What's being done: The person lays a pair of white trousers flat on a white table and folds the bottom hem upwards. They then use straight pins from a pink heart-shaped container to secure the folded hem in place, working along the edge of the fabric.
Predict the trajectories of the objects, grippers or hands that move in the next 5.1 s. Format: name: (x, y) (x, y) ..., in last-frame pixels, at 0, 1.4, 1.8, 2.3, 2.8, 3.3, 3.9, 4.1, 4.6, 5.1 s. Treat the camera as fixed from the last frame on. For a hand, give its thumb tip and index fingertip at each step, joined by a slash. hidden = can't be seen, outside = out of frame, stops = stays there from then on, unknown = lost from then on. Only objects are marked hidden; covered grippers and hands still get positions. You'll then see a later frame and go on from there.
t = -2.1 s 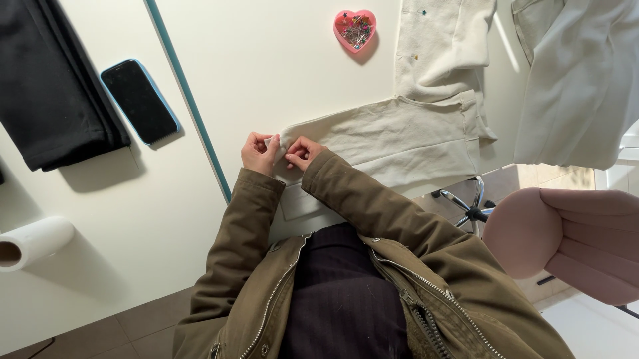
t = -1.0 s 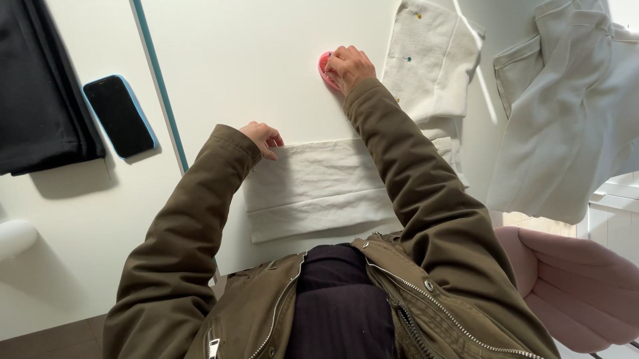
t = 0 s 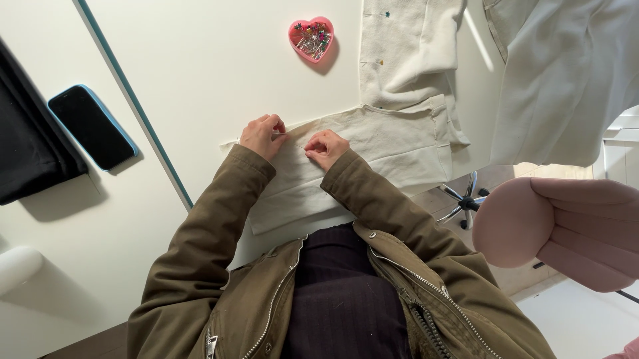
white trousers: (379, 143) (379, 141) (379, 142) (381, 142) (349, 159) (348, 157) (354, 157) (352, 161) (406, 135) (405, 137)
straight pin: hidden hidden hidden hidden hidden hidden (329, 41) (343, 73) (356, 129) (358, 136)
left hand: (287, 137)/(279, 131) (300, 146)/(299, 142) (290, 138)/(290, 134) (288, 136)/(288, 131) (260, 147)/(254, 142) (298, 139)/(289, 131) (316, 134)/(316, 123) (333, 132)/(332, 121) (348, 116)/(344, 114) (353, 128)/(352, 124)
right hand: (306, 152)/(307, 147) (303, 156)/(307, 155) (298, 158)/(300, 157) (300, 154)/(306, 151) (318, 44)/(315, 38) (319, 44)/(316, 34) (331, 52)/(332, 45) (345, 87)/(347, 80) (357, 137)/(360, 139) (355, 142)/(360, 142)

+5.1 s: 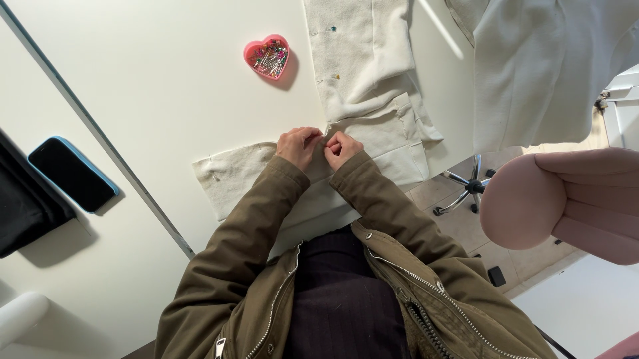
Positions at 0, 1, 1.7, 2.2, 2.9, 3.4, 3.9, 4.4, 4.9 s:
white trousers: (374, 138) (373, 139) (371, 138) (331, 159) (318, 163) (325, 166) (323, 166) (318, 179) (317, 191)
left hand: (318, 135)/(318, 132) (312, 130)/(311, 126) (307, 132)/(307, 130) (257, 168)/(240, 175) (212, 184)/(201, 183) (217, 206)/(200, 198) (242, 234)/(237, 225) (237, 234)/(236, 227) (212, 225)/(211, 212)
right hand: (326, 148)/(331, 147) (325, 151)/(326, 149) (323, 153)/(328, 145) (339, 95)/(332, 69) (331, 135)/(327, 102) (407, 162)/(420, 146) (422, 167)/(428, 161) (382, 180)/(392, 169) (256, 243)/(238, 232)

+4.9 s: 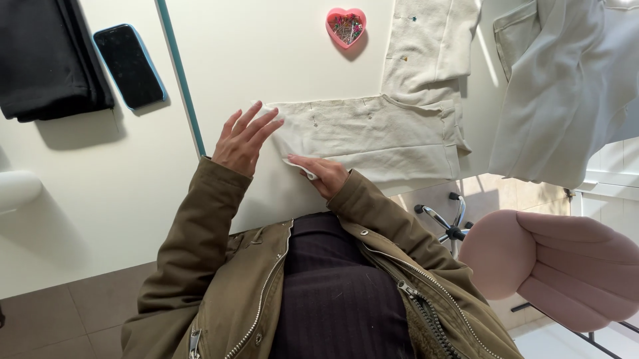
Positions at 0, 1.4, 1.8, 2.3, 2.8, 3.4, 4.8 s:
white trousers: (379, 135) (369, 131) (375, 139) (468, 131) (396, 97) (375, 99) (398, 112)
left hand: (266, 144)/(274, 127) (281, 160)/(295, 158) (262, 173)/(296, 175) (313, 166)/(329, 160) (286, 119)/(275, 104) (344, 148)/(335, 113) (236, 222)/(195, 219)
right hand: (301, 174)/(293, 155) (378, 154)/(373, 142) (417, 188)/(427, 161) (578, 146)/(581, 135) (419, 73)/(422, 35) (391, 94)/(397, 61) (331, 75)/(339, 41)

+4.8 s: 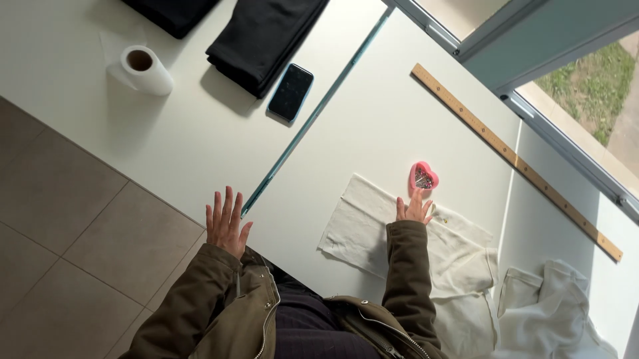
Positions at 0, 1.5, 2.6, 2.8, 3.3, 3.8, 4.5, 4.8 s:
white trousers: (424, 254) (424, 254) (497, 313) (486, 291) (364, 222) (345, 217) (361, 207) (362, 205)
left hand: (251, 223)/(238, 193) (156, 205)/(164, 194) (520, 330)/(549, 332) (537, 320)/(581, 330) (392, 223)/(408, 215) unknown
right hand: (392, 194)/(412, 182) (322, 292)/(342, 275) (509, 331)/(552, 322) (479, 301)/(513, 285) (439, 292)/(442, 287) (456, 259)/(456, 255) (400, 271)/(429, 266) (388, 285)/(418, 276)

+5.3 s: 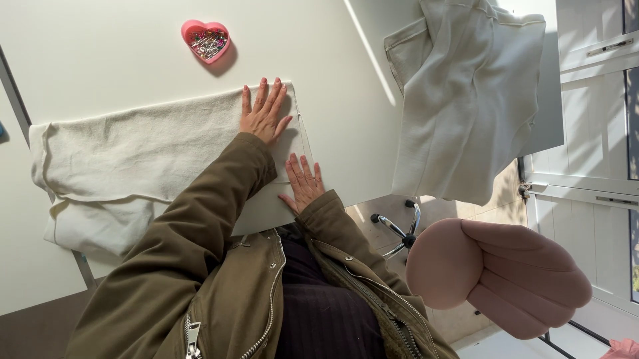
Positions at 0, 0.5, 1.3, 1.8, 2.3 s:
left hand: (285, 113)/(279, 82) (145, 168)/(115, 139) (153, 167)/(125, 141) (152, 169)/(126, 142) (256, 170)/(240, 135)
right hand: (280, 194)/(292, 158) (284, 152)/(295, 118) (251, 154)/(258, 121) (301, 153)/(315, 126) (330, 153)/(340, 128)

